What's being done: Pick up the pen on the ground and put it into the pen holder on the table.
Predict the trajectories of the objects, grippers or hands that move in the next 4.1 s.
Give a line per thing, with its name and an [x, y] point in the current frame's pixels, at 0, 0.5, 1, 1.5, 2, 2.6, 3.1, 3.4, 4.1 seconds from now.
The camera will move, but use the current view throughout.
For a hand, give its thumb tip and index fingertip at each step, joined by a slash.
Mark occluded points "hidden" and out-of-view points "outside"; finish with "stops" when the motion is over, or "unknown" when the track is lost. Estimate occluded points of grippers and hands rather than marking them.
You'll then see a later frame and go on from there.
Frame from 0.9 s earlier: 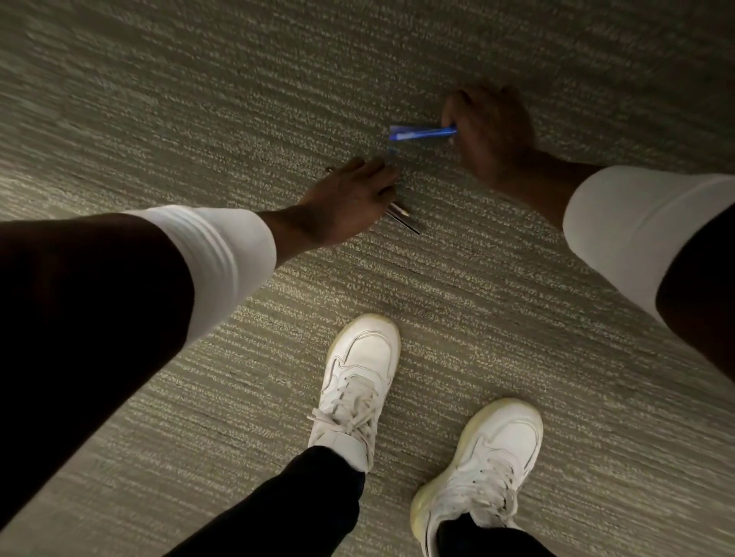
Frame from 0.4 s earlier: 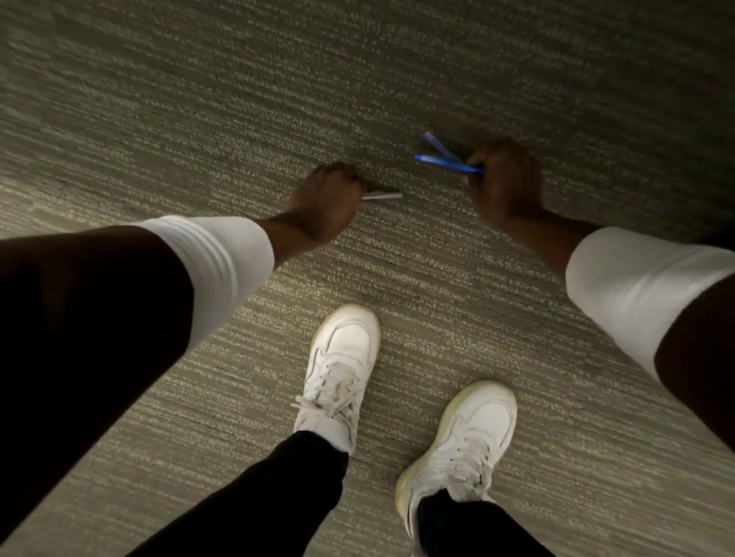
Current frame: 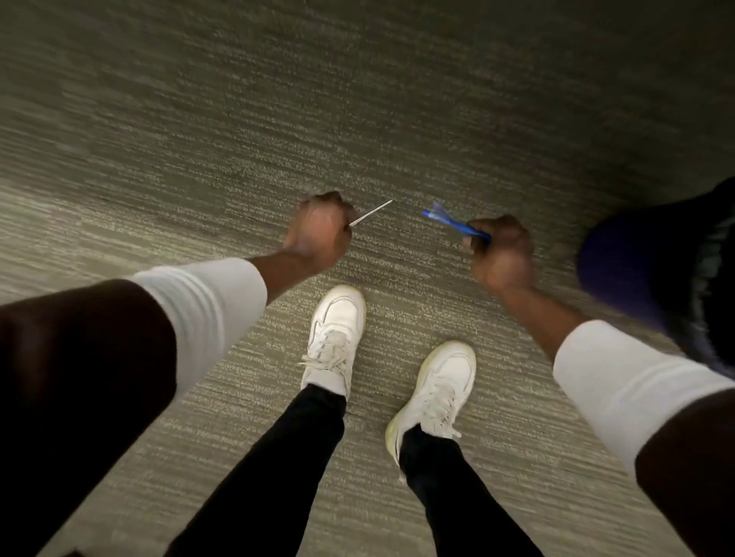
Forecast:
bunch of blue pens: [459, 226] [564, 320] outside hidden hidden hidden hidden hidden hidden
bunch of thin dark pencils: [351, 224] [407, 256] [679, 255] hidden hidden hidden hidden hidden hidden
left hand: [338, 223]/[346, 227] [392, 270]/[406, 259] [560, 283]/[593, 258] unknown
right hand: [471, 237]/[469, 232] [561, 326]/[581, 324] outside unknown

